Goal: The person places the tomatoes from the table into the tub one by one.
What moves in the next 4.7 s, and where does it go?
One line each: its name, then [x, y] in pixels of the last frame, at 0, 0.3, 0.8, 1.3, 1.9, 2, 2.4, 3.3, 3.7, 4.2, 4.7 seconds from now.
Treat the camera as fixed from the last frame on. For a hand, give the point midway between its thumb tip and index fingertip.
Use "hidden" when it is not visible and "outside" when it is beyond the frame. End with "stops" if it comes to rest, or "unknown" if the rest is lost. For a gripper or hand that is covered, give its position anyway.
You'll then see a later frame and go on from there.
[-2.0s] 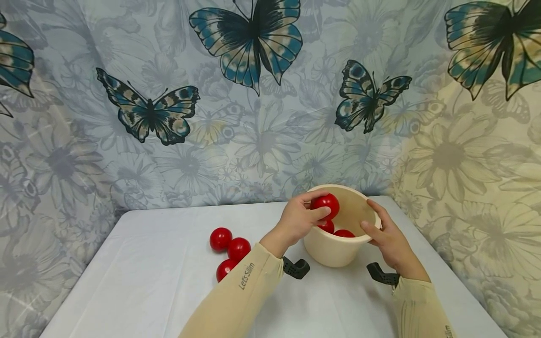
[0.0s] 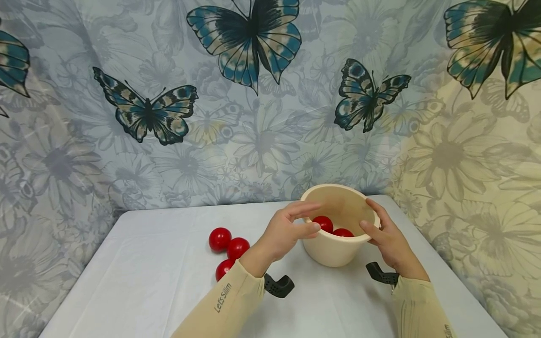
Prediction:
left hand: [328, 216] [312, 223] [256, 235] [226, 250] [222, 263] [222, 264] [223, 265] [228, 269] [232, 271] [236, 274] [238, 275]

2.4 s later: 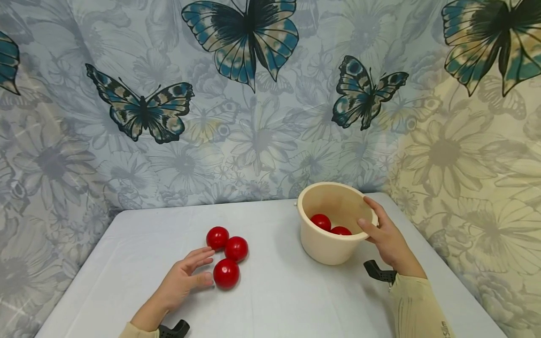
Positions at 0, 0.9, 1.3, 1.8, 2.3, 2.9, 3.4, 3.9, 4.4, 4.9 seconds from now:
red tomato: [226, 273] [226, 273] [226, 273] [226, 274] [226, 274] [225, 275] [225, 275] [219, 271] [220, 256] [228, 241]
left hand: [220, 265] [226, 268] [230, 271] [233, 273] [236, 274] [234, 274] [233, 274] [227, 267] [226, 251] [235, 235]

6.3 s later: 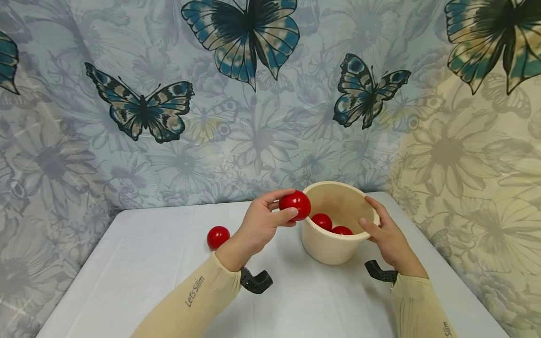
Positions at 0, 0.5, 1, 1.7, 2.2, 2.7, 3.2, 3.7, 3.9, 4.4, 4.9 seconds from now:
red tomato: [295, 206] [313, 204] [320, 206] [323, 207] [329, 212] [337, 214] stops
left hand: [304, 200] [324, 199] [331, 201] [335, 202] [335, 202] [335, 202] [335, 203] [324, 202] [316, 207] [285, 228] [235, 230]

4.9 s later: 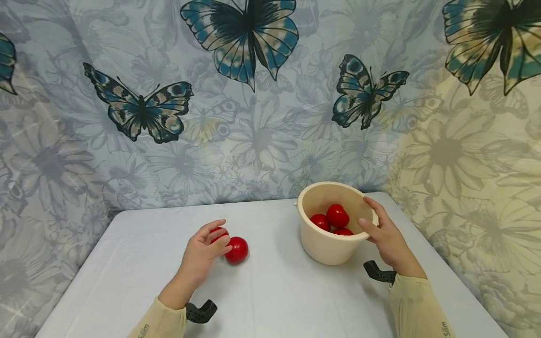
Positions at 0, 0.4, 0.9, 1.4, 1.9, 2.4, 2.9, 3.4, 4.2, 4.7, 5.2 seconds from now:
red tomato: [218, 237] [218, 237] [218, 237] [218, 237] [218, 237] [218, 238] [217, 238] [214, 233] [219, 219] [234, 210] [251, 203]
left hand: [234, 230] [208, 227] [208, 236] [214, 234] [222, 231] [225, 235] [222, 234] [218, 228] [223, 213] [237, 204] [255, 196]

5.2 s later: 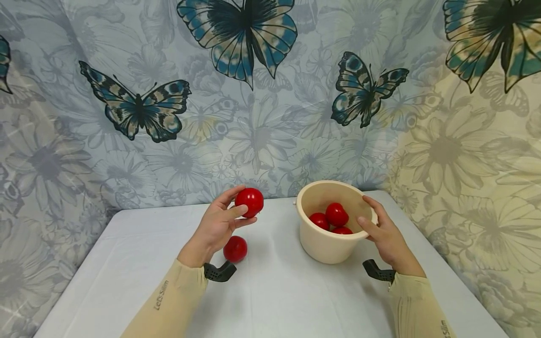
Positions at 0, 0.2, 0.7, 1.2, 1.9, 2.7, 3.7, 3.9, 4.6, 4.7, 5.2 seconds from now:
red tomato: [249, 203] [255, 200] [276, 199] [299, 200] [309, 205] [327, 216] hidden hidden hidden hidden hidden
left hand: [253, 195] [261, 193] [284, 193] [308, 195] [320, 198] [326, 200] [324, 202] [324, 203] [306, 215] [299, 218] [253, 235]

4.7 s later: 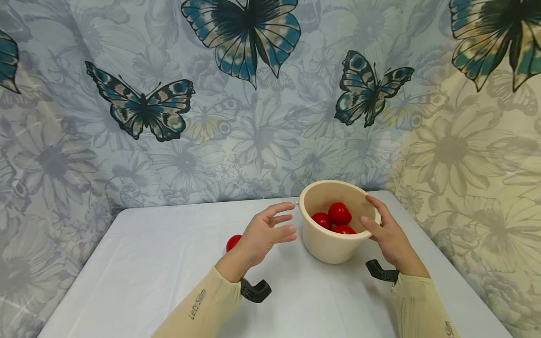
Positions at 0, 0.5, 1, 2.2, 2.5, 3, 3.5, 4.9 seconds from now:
red tomato: [234, 244] [234, 244] [234, 244] [234, 244] [234, 244] [234, 244] [240, 248] [259, 227]
left hand: [302, 218] [256, 235] [224, 252] [229, 249] [235, 246] [243, 243] [248, 245] [264, 221]

